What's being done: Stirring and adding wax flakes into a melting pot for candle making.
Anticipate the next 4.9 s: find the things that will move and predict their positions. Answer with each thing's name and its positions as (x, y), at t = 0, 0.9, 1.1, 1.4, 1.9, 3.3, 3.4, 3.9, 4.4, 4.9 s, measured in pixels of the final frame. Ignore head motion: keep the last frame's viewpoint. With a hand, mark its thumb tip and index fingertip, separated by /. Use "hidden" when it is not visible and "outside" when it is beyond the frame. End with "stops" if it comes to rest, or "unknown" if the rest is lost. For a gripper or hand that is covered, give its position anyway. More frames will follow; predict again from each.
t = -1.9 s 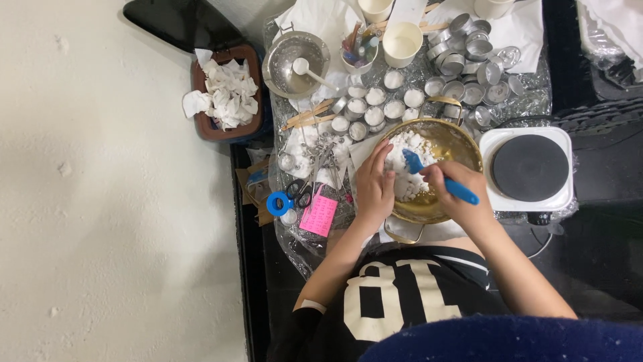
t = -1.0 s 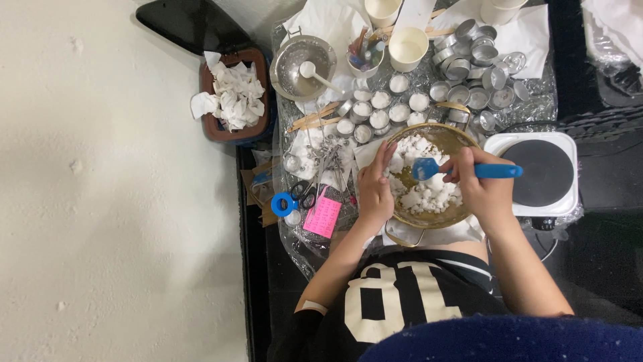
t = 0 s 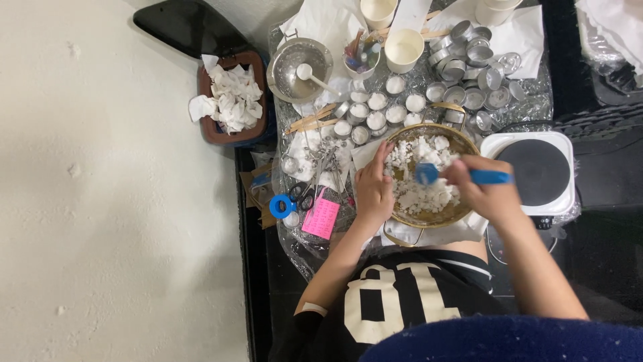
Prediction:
blue silicone spatula: (462, 176) (484, 182) (436, 192) (443, 228) (453, 207) (452, 230) (472, 203) (444, 206) (421, 194) (426, 210)
left hand: (388, 174)/(381, 141) (391, 182)/(387, 152) (383, 182)/(384, 150) (386, 183)/(387, 150) (382, 184)/(385, 147) (382, 180)/(385, 147) (382, 183)/(384, 147) (380, 184)/(384, 147) stops
right hand: (458, 157)/(450, 169) (477, 175)/(477, 174) (429, 196)/(435, 191) (434, 225)/(435, 224) (435, 203)/(438, 207) (446, 219)/(448, 224) (460, 197)/(460, 207) (437, 201)/(435, 207) (413, 184)/(411, 192) (420, 203)/(426, 209)

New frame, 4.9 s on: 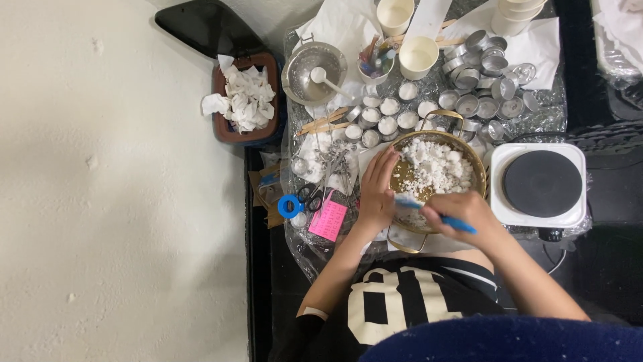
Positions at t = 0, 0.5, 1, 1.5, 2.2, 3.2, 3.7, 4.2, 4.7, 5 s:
blue silicone spatula: (435, 214) (444, 227) (450, 220) (458, 233) (463, 213) (503, 210) (448, 208) (464, 199) (474, 189) (457, 191)
left hand: (388, 189)/(396, 152) (390, 188)/(398, 152) (391, 186)/(398, 153) (392, 186)/(399, 153) (392, 186)/(398, 151) (402, 182)/(399, 151) (393, 189)/(399, 149) stops
right hand: (430, 207)/(436, 213) (430, 219)/(438, 223) (437, 212)/(442, 218) (444, 219)/(449, 224) (459, 214)/(463, 220) (496, 190)/(489, 204) (445, 191)/(428, 202) (460, 184)/(456, 199) (459, 175)/(455, 193) (450, 176)/(448, 195)

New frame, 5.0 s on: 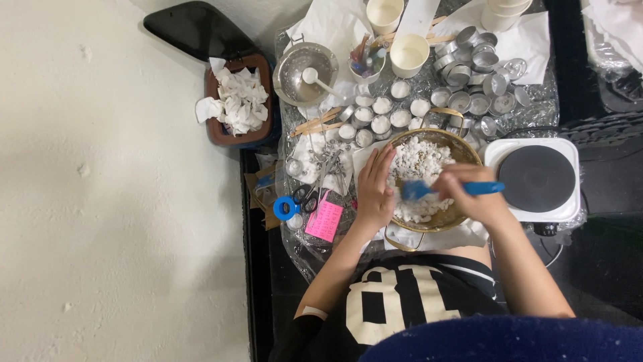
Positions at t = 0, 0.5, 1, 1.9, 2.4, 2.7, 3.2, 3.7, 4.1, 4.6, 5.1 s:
blue silicone spatula: (452, 189) (498, 190) (466, 229) (449, 213) (482, 175) (477, 148) (478, 164) (476, 168) (458, 172) (432, 162) (480, 202)
left hand: (390, 186)/(393, 150) (392, 187)/(393, 150) (393, 186)/(395, 150) (398, 187)/(398, 149) (399, 188)/(396, 148) (412, 194)/(398, 147) (416, 199)/(393, 146) (415, 197)/(393, 147) (408, 197)/(392, 145) (388, 197)/(383, 145) (412, 181)/(405, 163)
right hand: (444, 174)/(443, 193) (488, 170)/(477, 193) (456, 230)/(456, 228) (440, 199)/(424, 211) (463, 172)/(467, 166) (466, 143)/(466, 139) (462, 167)/(460, 157) (465, 170)/(464, 162) (448, 175)/(446, 169) (419, 166)/(416, 163) (468, 197)/(467, 202)

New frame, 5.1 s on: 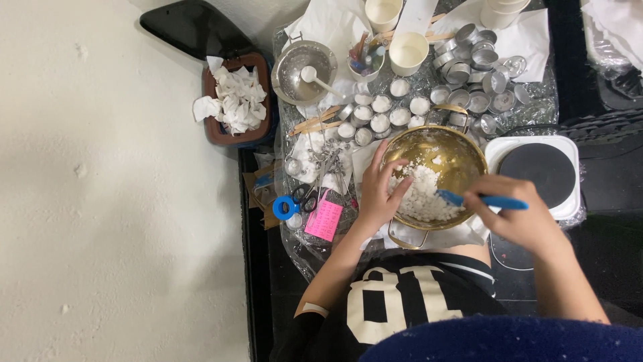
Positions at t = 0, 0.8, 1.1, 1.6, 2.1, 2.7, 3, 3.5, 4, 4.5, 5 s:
blue silicone spatula: (481, 200) (480, 208) (508, 209) (502, 211) (480, 194) (504, 174) (469, 232) (486, 196) (487, 199) (491, 204) (490, 204)
left hand: (412, 179)/(405, 161) (406, 174)/(405, 159) (418, 170)/(424, 162) (409, 169)/(436, 162) (411, 165)/(410, 139) (388, 187)/(394, 146) stops
right hand: (469, 196)/(468, 201) (469, 197)/(465, 208) (502, 191)/(493, 205) (496, 193)/(487, 207) (469, 184)/(468, 193) (496, 154)/(496, 173) (448, 222)/(452, 225) (480, 177)/(468, 187) (471, 179)/(463, 192) (480, 183)/(471, 200) (483, 182)/(472, 200)

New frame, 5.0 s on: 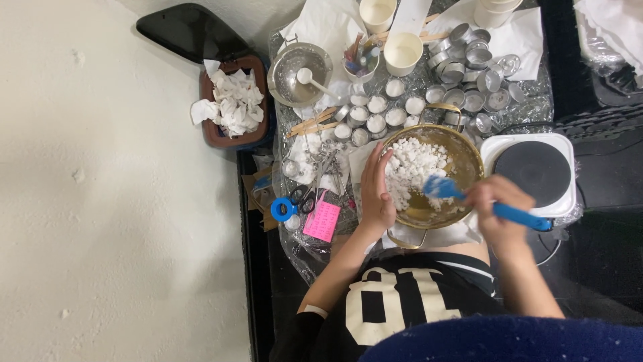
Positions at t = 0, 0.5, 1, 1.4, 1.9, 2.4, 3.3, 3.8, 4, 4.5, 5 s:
blue silicone spatula: (486, 204) (498, 190) (465, 218) (468, 200) (457, 183) (431, 206) (459, 161) (442, 204) (450, 227) (446, 240) (461, 211)
left hand: (384, 191)/(389, 149) (388, 192)/(392, 150) (391, 190)/(393, 152) (390, 190)/(391, 151) (393, 190)/(391, 152) (382, 199)/(386, 151) (388, 194)/(378, 149) (387, 195)/(376, 151) (387, 194)/(375, 151) (387, 194)/(379, 151) (387, 193)/(380, 152)
right hand: (478, 183)/(468, 200) (477, 192)/(482, 184) (452, 203)/(450, 207) (456, 185)/(450, 193) (447, 169)/(443, 172) (416, 197)/(418, 200) (452, 143)/(450, 153) (426, 206)/(429, 202) (431, 226)/(435, 226) (428, 238)/(432, 235) (444, 207)/(447, 206)

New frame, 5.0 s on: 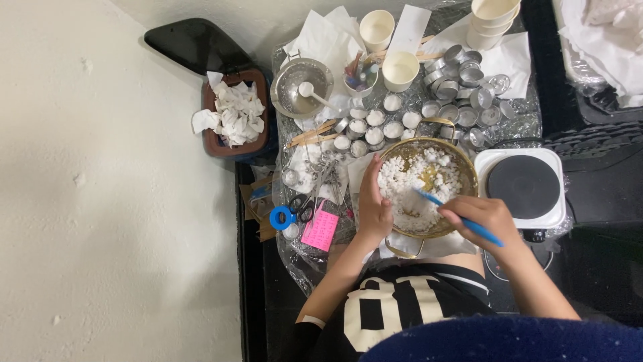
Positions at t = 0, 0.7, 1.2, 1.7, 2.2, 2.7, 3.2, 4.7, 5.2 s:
blue silicone spatula: (457, 216) (473, 222) (473, 202) (438, 213) (455, 219) (456, 215) (452, 217) (480, 196) (458, 206)
left hand: (386, 198)/(378, 159) (381, 200)/(380, 159) (382, 199)/(379, 158) (386, 172)/(376, 142) (399, 191)/(401, 186) (442, 235)/(450, 202) (411, 205)/(412, 192) (380, 183)/(393, 155) (402, 164)/(405, 149)
right hand: (441, 213)/(443, 212) (457, 205)/(451, 213) (472, 185)/(461, 194) (422, 208)/(432, 206) (482, 216)/(486, 214) (464, 182)/(413, 185) (446, 229)/(433, 226) (513, 200)/(508, 196) (500, 202)/(509, 186)

